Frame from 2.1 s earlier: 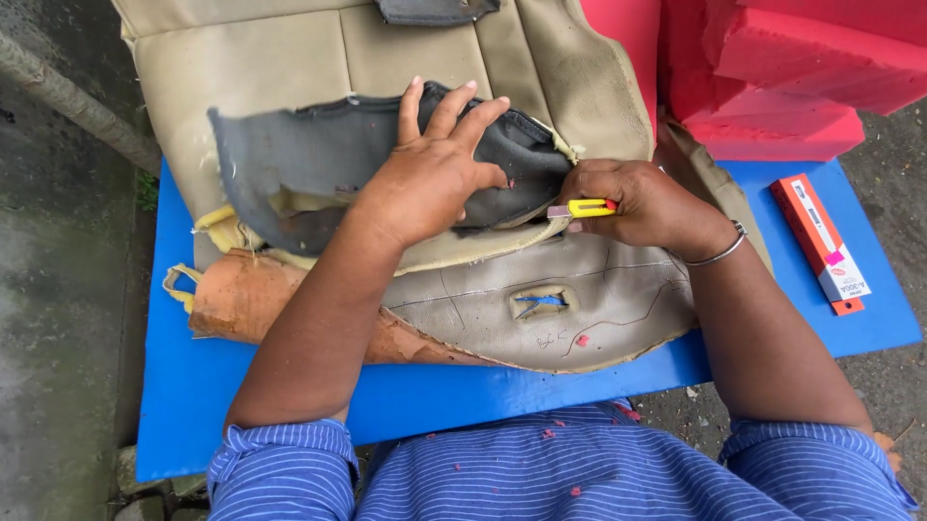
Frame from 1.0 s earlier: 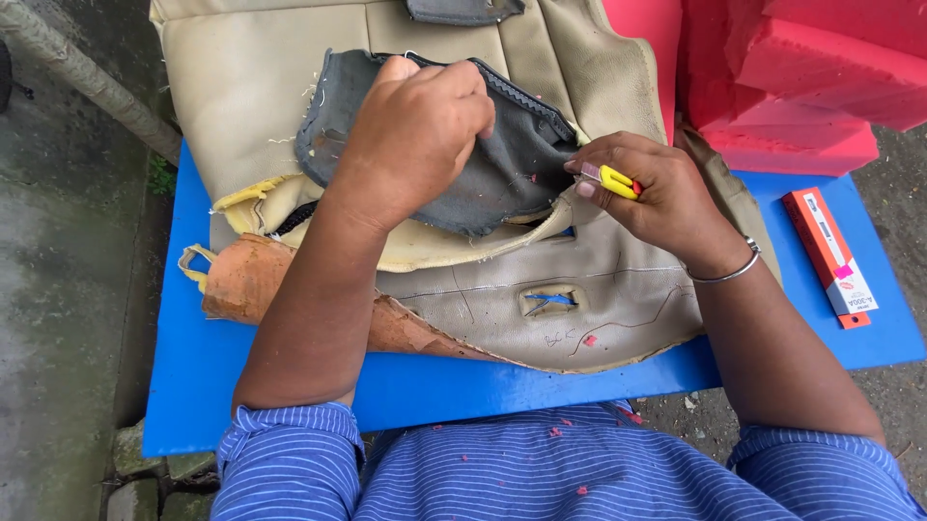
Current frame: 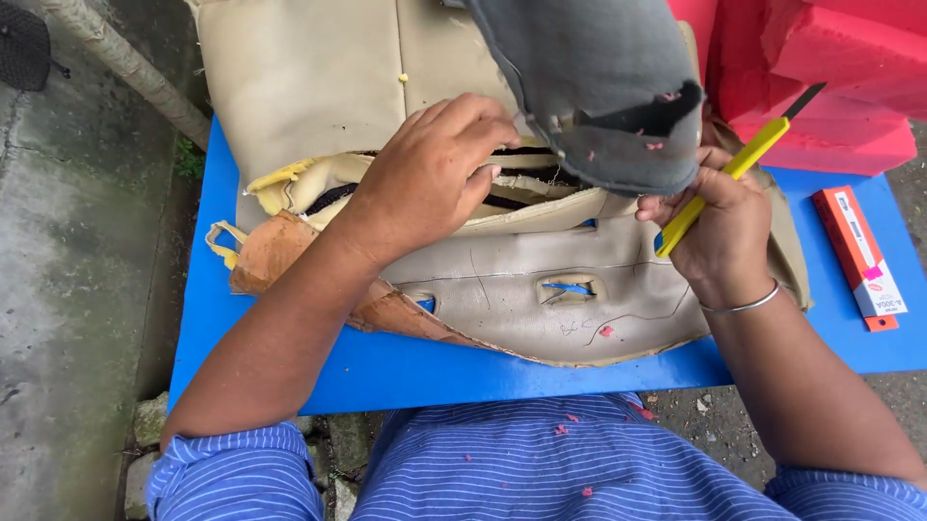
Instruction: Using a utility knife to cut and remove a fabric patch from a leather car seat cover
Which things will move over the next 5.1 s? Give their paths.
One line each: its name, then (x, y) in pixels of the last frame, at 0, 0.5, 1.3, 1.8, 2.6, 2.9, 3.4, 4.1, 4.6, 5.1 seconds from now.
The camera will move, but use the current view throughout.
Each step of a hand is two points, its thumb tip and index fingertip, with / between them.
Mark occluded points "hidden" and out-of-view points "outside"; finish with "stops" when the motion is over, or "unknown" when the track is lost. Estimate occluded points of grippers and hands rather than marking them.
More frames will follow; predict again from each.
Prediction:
yellow utility knife: (736, 168) (780, 182) (725, 34) (552, 228) (542, 225) (498, 254) (512, 255) (546, 274) (556, 278) (579, 155)
dark gray fabric patch with hole: (597, 87) (586, 230) (568, 34) (476, 268) (480, 291) (481, 301) (478, 305) (494, 317) (501, 317) (513, 295)
beige leather car seat cover: (391, 123) (446, 132) (387, 89) (424, 58) (425, 84) (431, 87) (421, 74) (426, 98) stops
left hand: (483, 169)/(509, 146) (598, 211)/(612, 201) (452, 124)/(462, 105) (463, 142)/(489, 113) (488, 198)/(482, 157) (478, 184)/(481, 167) (479, 167)/(474, 172) (507, 192)/(513, 182) (526, 195)/(513, 141) (523, 197)/(519, 140)
right hand: (677, 181)/(674, 168) (709, 187)/(701, 170) (674, 27)/(643, 9) (575, 220)/(562, 218) (558, 220)/(529, 209) (506, 222)/(479, 207) (517, 240)/(508, 230) (526, 255)/(524, 240) (523, 253)/(508, 233) (614, 163)/(599, 160)

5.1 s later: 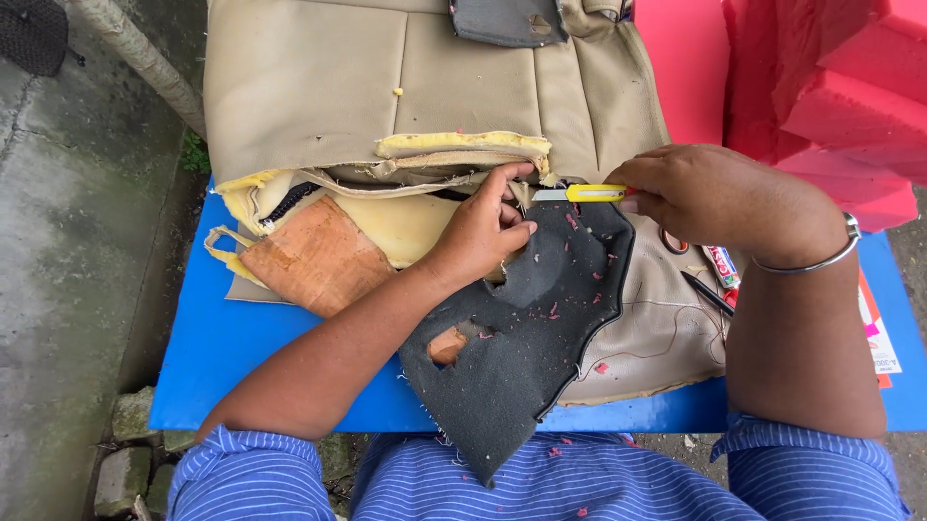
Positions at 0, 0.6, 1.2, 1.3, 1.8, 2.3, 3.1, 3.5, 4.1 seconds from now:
yellow utility knife: (591, 192) (556, 199) (543, 215) (549, 213) (603, 186) (564, 200) (547, 211) (571, 210) (558, 209)
left hand: (532, 228)/(532, 172) (532, 229)/(526, 163) (521, 230)/(524, 159) (520, 231)/(525, 158) (532, 230)/(525, 160) (527, 237)/(529, 147) stops
right hand: (626, 204)/(610, 199) (597, 199)/(561, 186) (582, 216)/(563, 213) (586, 216)/(566, 213) (671, 204)/(627, 169) (633, 204)/(579, 193) (592, 217)/(562, 211) (629, 212)/(579, 204) (616, 215)/(566, 200)

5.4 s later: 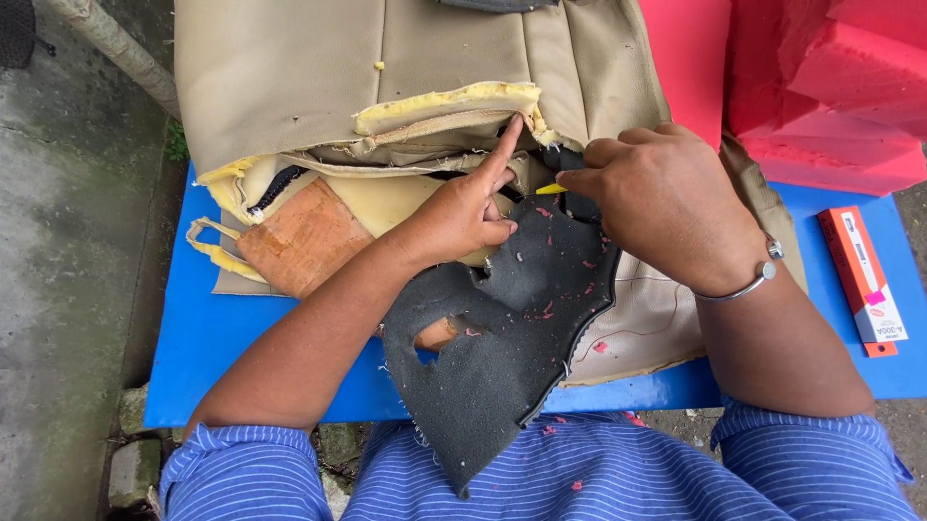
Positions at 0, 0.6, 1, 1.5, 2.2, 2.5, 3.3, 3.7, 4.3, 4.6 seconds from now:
yellow utility knife: (550, 190) (546, 196) (596, 175) (559, 214) (594, 186) (634, 128) (693, 125) (722, 88) (758, 60) (660, 172)
dark gray fabric patch with hole: (500, 318) (499, 325) (490, 312) (510, 301) (498, 290) (569, 311) (566, 6) (583, 73) (629, 59) (626, 70)
beige leather car seat cover: (426, 101) (429, 99) (432, 93) (437, 92) (430, 91) (440, 107) (430, 109) (446, 118) stops
left hand: (513, 229)/(519, 119) (509, 225)/(517, 119) (504, 214)/(512, 105) (495, 194)/(522, 131) (501, 164)/(527, 140) (572, 214)/(589, 160) (555, 184)/(540, 179) (552, 200)/(552, 183) (553, 218)/(575, 155) (559, 224)/(575, 145)
right hand: (611, 203)/(560, 184) (579, 193)/(567, 204) (645, 176)/(621, 180) (579, 231)/(567, 181) (583, 201)/(582, 191) (597, 149)/(599, 166) (628, 135)/(637, 134) (651, 103)/(653, 112) (730, 121)/(737, 64) (636, 188)/(633, 176)

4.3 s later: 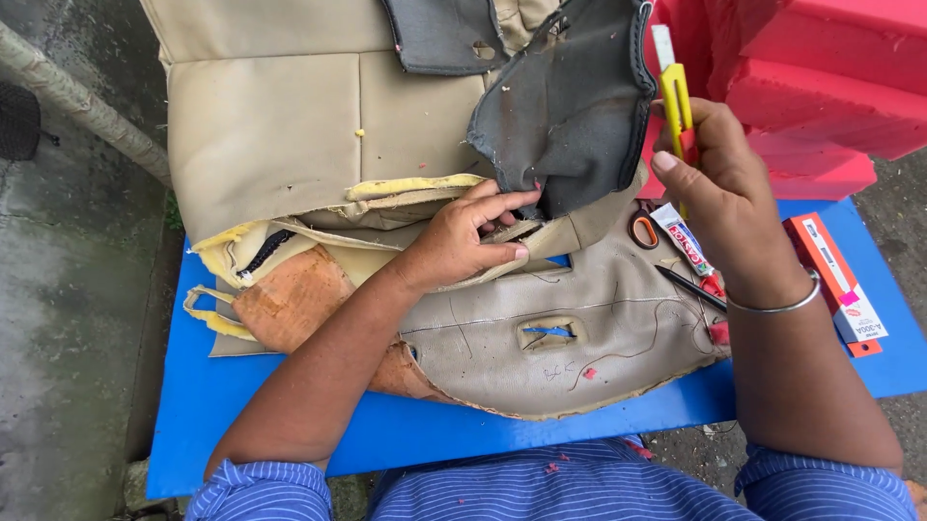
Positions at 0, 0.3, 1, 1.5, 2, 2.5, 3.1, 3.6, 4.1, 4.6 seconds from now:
yellow utility knife: (675, 104) (614, 205) (582, 236) (579, 241) (572, 249) (566, 268) (560, 258) (558, 259) (546, 259) (577, 256)
dark gray fabric patch with hole: (572, 109) (571, 118) (550, 129) (548, 136) (544, 139) (553, 146) (547, 140) stops
left hand: (525, 255)/(538, 196) (531, 260)/(537, 187) (506, 242)/(534, 193) (506, 250)/(533, 194) (499, 250)/(533, 202) (522, 270)/(537, 204) (525, 281)/(536, 201) (523, 284)/(536, 206) (520, 284)/(534, 206) (527, 289)/(534, 190)
right hand: (660, 158)/(660, 108) (593, 222)/(590, 210) (621, 253)/(594, 226) (607, 255)/(595, 233) (602, 265)/(600, 249) (597, 288)/(590, 260) (583, 280)/(578, 249) (615, 290)/(575, 254) (588, 289)/(572, 259) (598, 278)/(597, 249)

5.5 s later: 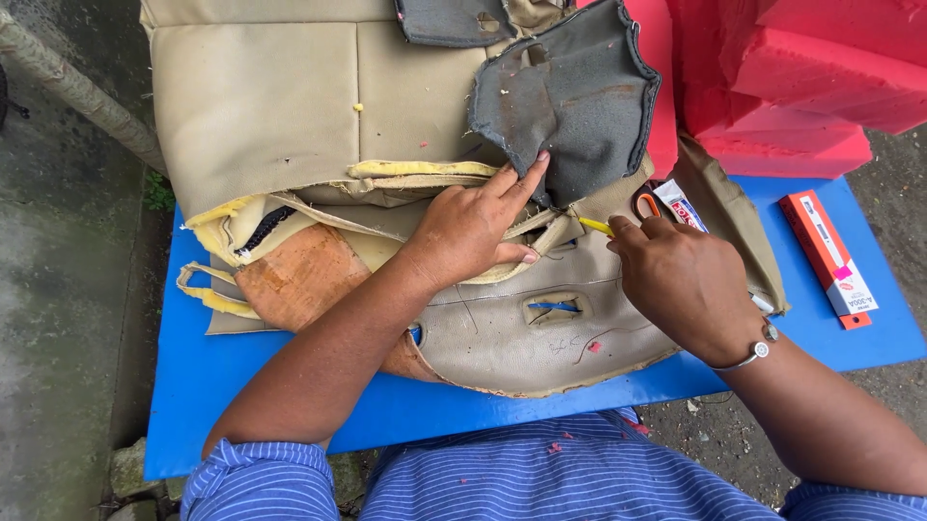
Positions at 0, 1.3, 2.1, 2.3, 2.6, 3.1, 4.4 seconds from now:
yellow utility knife: (595, 224) outside (561, 0) (611, 49) (607, 131) (608, 104) (581, 179)
dark gray fabric patch with hole: (565, 101) (536, 29) (502, 56) (524, 40) (554, 43) (537, 56) (509, 37)
left hand: (530, 259)/(542, 156) (524, 225)/(552, 186) (557, 153)/(572, 124) (543, 153)/(561, 112) (538, 162)/(564, 124) (550, 188)/(571, 141) (539, 158)/(548, 104)
right hand: (630, 245)/(613, 226) (596, 11)/outside (554, 47)/(573, 21) (594, 71)/outside (594, 150)/(585, 122) (583, 131)/(578, 116) (618, 168)/(581, 162)

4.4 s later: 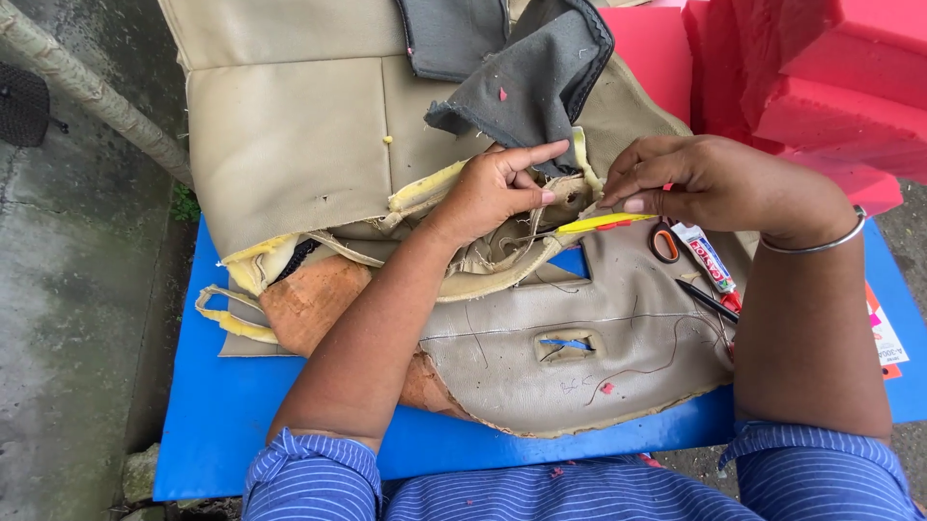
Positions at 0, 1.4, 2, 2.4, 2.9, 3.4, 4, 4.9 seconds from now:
yellow utility knife: (597, 223) (607, 195) (604, 191) (630, 192) (602, 193) (715, 126) (596, 119) (619, 115)
dark gray fabric patch with hole: (529, 80) (533, 92) (537, 91) (524, 86) (528, 90) (515, 90) (484, 70) (530, 59)
beige leather car seat cover: (427, 171) (433, 174) (433, 175) (434, 175) (434, 176) (437, 175) (399, 181) (416, 177)
left hand: (555, 196)/(565, 144) (558, 206)/(570, 149) (554, 211)/(575, 147) (552, 224)/(568, 121) (552, 229)/(574, 123) (563, 191)/(555, 106) (504, 126)/(489, 135) (527, 129)/(537, 89)
right hand: (634, 215)/(597, 206) (671, 212)/(636, 194) (663, 211)/(620, 195) (679, 205)/(650, 177) (657, 202)/(612, 183) (691, 164)/(709, 144) (574, 164)/(580, 140) (571, 152)/(585, 152)

